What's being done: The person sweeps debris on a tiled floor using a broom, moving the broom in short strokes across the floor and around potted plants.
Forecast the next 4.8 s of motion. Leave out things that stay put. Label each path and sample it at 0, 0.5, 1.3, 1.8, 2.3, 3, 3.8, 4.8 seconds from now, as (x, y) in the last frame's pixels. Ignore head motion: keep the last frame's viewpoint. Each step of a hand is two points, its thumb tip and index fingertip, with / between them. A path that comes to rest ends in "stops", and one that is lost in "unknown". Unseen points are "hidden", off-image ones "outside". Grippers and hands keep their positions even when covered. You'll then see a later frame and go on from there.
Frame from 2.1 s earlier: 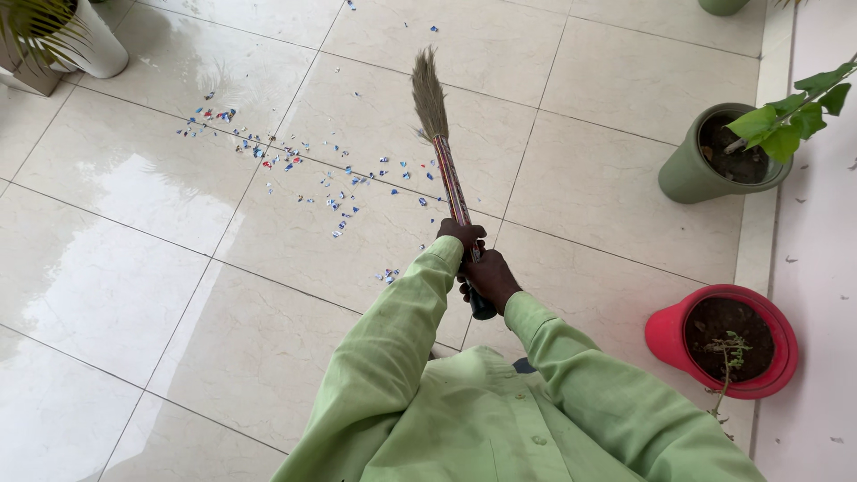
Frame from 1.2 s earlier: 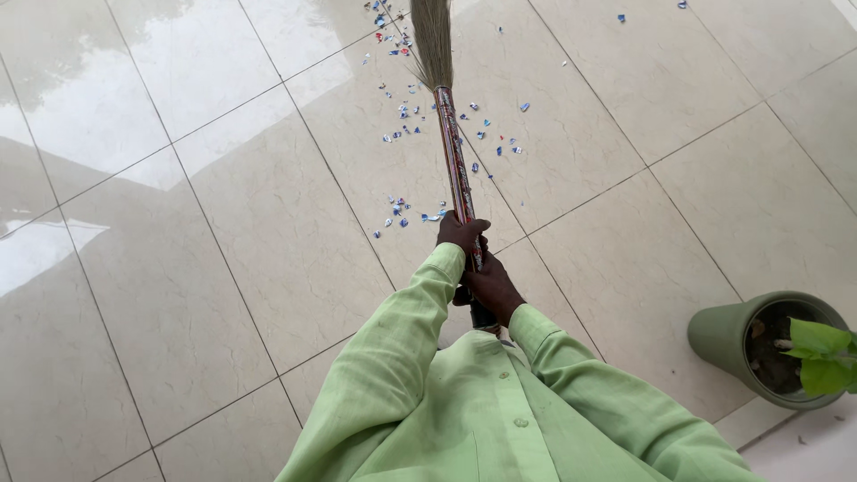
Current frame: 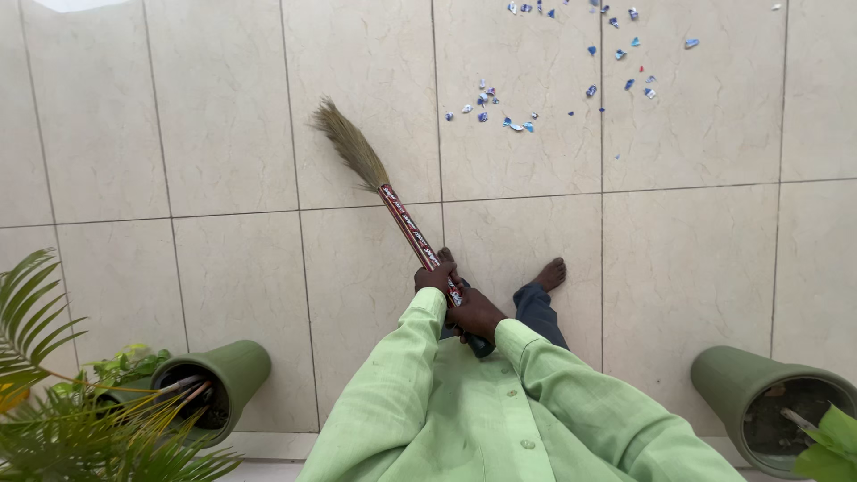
grass broom with red patterned handle: (398, 208) (631, 204) (578, 229) (648, 179) (523, 206) (541, 172) (582, 180) (557, 119)
colorful wrapper scraps: (576, 67) (685, 70) (654, 10) stops
left hand: (452, 265)/(451, 272) (636, 292)/(621, 291) (607, 306)/(601, 311) (646, 276)/(629, 272) (568, 267)/(567, 274) (589, 250)/(576, 253) (587, 267)/(579, 270) (587, 201)/(582, 208)
right hand: (443, 316)/(446, 309) (605, 316)/(599, 319) (601, 345)/(600, 345) (623, 312)/(621, 310) (577, 315)/(578, 308) (588, 306)/(587, 298) (553, 294)/(550, 299) (572, 222)/(573, 224)

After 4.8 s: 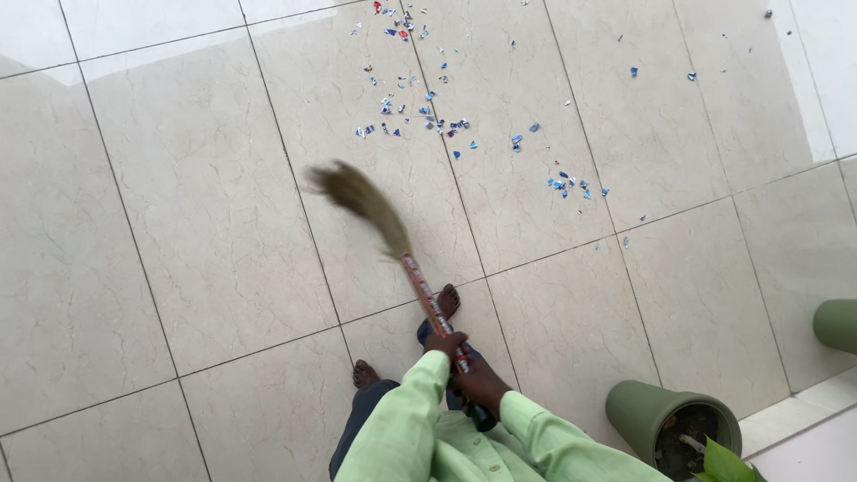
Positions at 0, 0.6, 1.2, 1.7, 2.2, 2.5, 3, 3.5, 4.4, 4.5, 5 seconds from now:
grass broom with red patterned handle: (415, 272) (385, 190) (414, 174) (368, 85) (319, 79) (453, 94) (445, 13) outside outside outside outside
colorful wrapper scraps: (462, 120) (462, 120) (480, 78) (498, 38) (498, 38) (513, 29) (537, 67) (537, 67) (537, 67) (537, 67) outside
left hand: (465, 335)/(462, 341) (436, 276)/(426, 280) (435, 258)/(421, 262) (386, 189)/(374, 194) (367, 153)/(359, 162) (450, 177)/(438, 183) (430, 119)/(414, 119) (386, 82)/(383, 92) (362, 6)/(351, 15) outside/(343, 3) (426, 13)/(414, 13)
right hand: (450, 383)/(452, 382) (428, 326)/(432, 318) (406, 262)/(405, 269) (347, 208)/(349, 212) (351, 163)/(353, 169) (421, 152)/(412, 160) (395, 117)/(389, 120) (376, 74)/(381, 83) outside outside outside/(398, 4)

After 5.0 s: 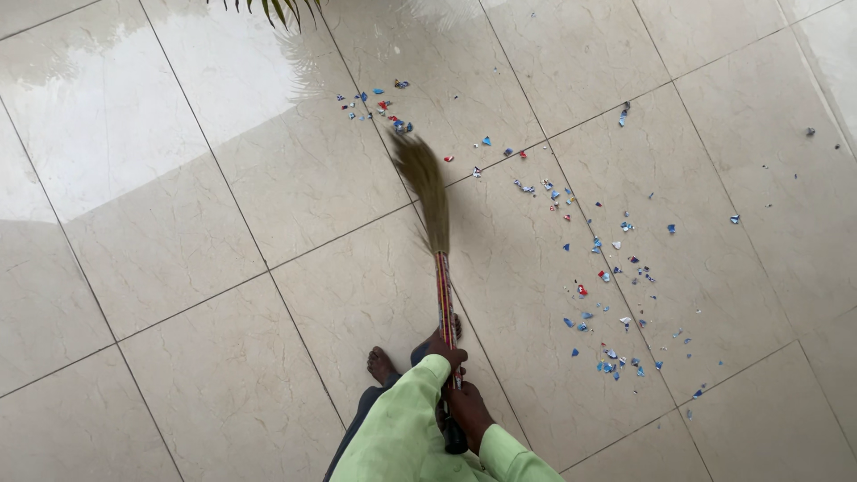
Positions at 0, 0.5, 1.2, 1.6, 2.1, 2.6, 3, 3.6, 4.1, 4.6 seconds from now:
grass broom with red patterned handle: (443, 273) (495, 264) (306, 190) (409, 193) (315, 109) (424, 124) (532, 117) (454, 54) (556, 42) outside
colorful wrapper scraps: (569, 234) (624, 265) (559, 206) (543, 176) (602, 227) (602, 227) (635, 193) (655, 96) (662, 78) (623, 241)
left hand: (464, 354)/(448, 332) (462, 363)/(448, 345) (360, 263)/(352, 267) (401, 280)/(384, 278) (349, 208)/(338, 212) (438, 211)/(422, 212) (484, 199)/(469, 187) (457, 148)/(434, 144) (482, 109)/(473, 105) (491, 55)/(473, 58)
right hand: (443, 387)/(440, 394) (424, 394)/(428, 377) (336, 292)/(341, 292) (359, 291)/(352, 296) (316, 231)/(320, 236) (417, 209)/(416, 211) (459, 173)/(445, 182) (443, 117)/(440, 124) (448, 63)/(439, 66) (480, 26)/(475, 32)

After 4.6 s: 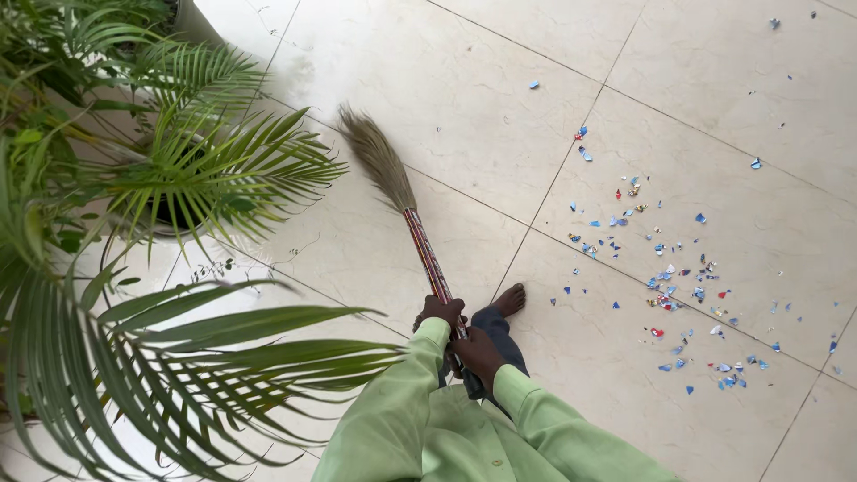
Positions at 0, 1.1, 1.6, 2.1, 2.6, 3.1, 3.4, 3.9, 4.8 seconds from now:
grass broom with red patterned handle: (418, 230) (513, 129) (607, 164) (586, 119) (682, 246) (657, 155) (655, 186) (694, 186) (487, 223)
colorful wrapper scraps: (666, 278) (666, 278) (719, 180) (762, 193) (756, 259) (719, 264) stops
left hand: (460, 303)/(445, 306) (530, 230)/(510, 232) (564, 242)/(547, 236) (562, 219)/(541, 217) (619, 314)/(599, 300) (608, 244)/(583, 237) (575, 256)/(559, 239) (585, 209)/(579, 199) (423, 179)/(428, 171)
right hand: (449, 345)/(448, 350) (516, 250)/(514, 257) (537, 232)/(523, 237) (545, 209)/(541, 221) (605, 300)/(590, 301) (594, 246)/(586, 253) (598, 216)/(588, 216) (559, 176)/(548, 179) (421, 121)/(423, 127)

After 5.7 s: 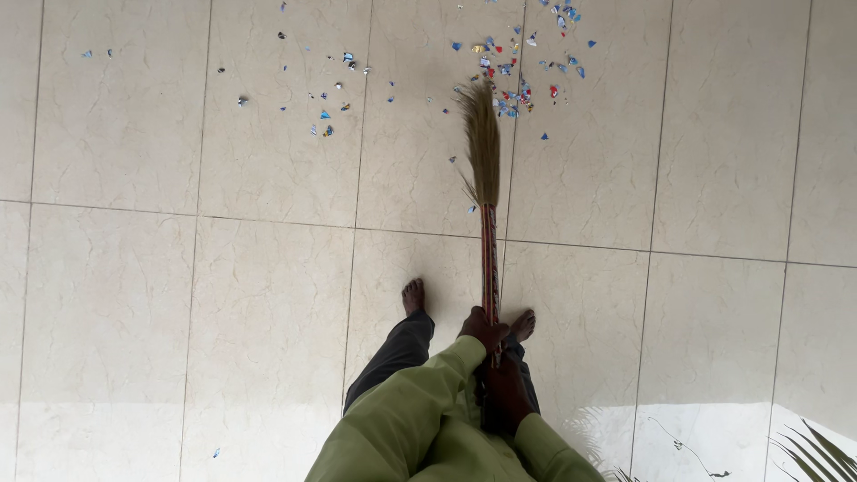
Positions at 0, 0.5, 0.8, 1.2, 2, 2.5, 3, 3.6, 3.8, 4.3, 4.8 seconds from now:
grass broom with red patterned handle: (489, 226) (417, 274) (417, 208) (573, 240) (469, 136) (608, 116) (584, 127) (497, 8) outside (652, 42) outside
colorful wrapper scraps: (502, 70) (502, 70) (502, 70) (502, 70) (483, 41) (455, 31) (455, 31) outside (356, 24) (356, 24) outside
left hand: (504, 328)/(489, 323) (442, 342)/(438, 349) (456, 297)/(447, 298) (559, 334)/(539, 320) (505, 202)/(502, 211) (616, 221)/(593, 216) (595, 198)/(585, 205) (547, 102)/(528, 111) (614, 102)/(593, 104) (659, 114)/(637, 123) (600, 48)/(586, 63)
right hand: (480, 363)/(480, 369) (416, 377)/(419, 385) (440, 343)/(447, 339) (526, 356)/(522, 360) (512, 234)/(517, 237) (600, 242)/(602, 248) (578, 201)/(574, 211) (552, 105)/(560, 112) (605, 107)/(606, 115) (650, 109)/(644, 118) (639, 38)/(639, 47)

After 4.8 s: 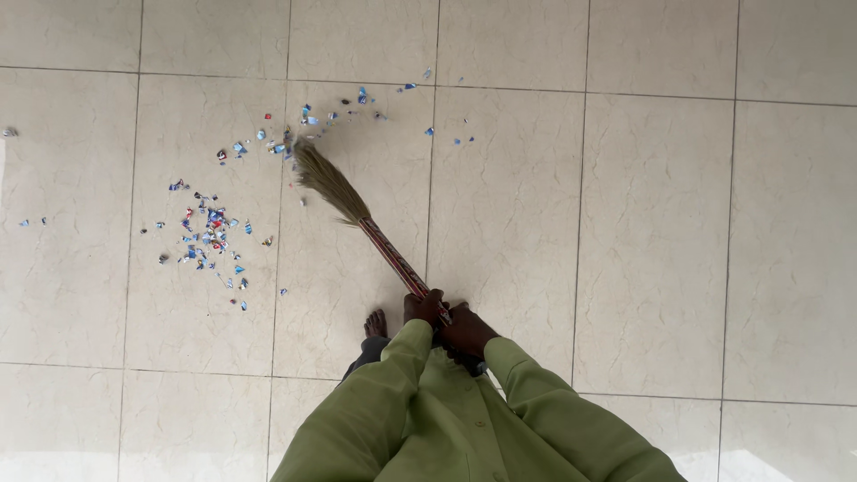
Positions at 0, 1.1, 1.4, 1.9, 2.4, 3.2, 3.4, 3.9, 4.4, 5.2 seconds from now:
grass broom with red patterned handle: (379, 238) (395, 182) (345, 132) (495, 85) (390, 75) (468, 16) (410, 39) (259, 12) outside outside
colorful wrapper scraps: (241, 201) (206, 147) (188, 132) (229, 196) stops
left hand: (438, 290)/(431, 298) (438, 242)/(431, 248) (416, 190)/(405, 200) (525, 168)/(503, 171) (441, 131)/(442, 142) (523, 84)/(502, 99) (471, 93)/(458, 111) (352, 43)/(354, 62) outside/(417, 13) outside
right hand: (432, 339)/(440, 338) (416, 265)/(421, 272) (401, 216)/(415, 217) (492, 174)/(492, 188) (432, 135)/(436, 140) (490, 87)/(493, 98) (436, 87)/(443, 99) (331, 39)/(342, 42) outside outside

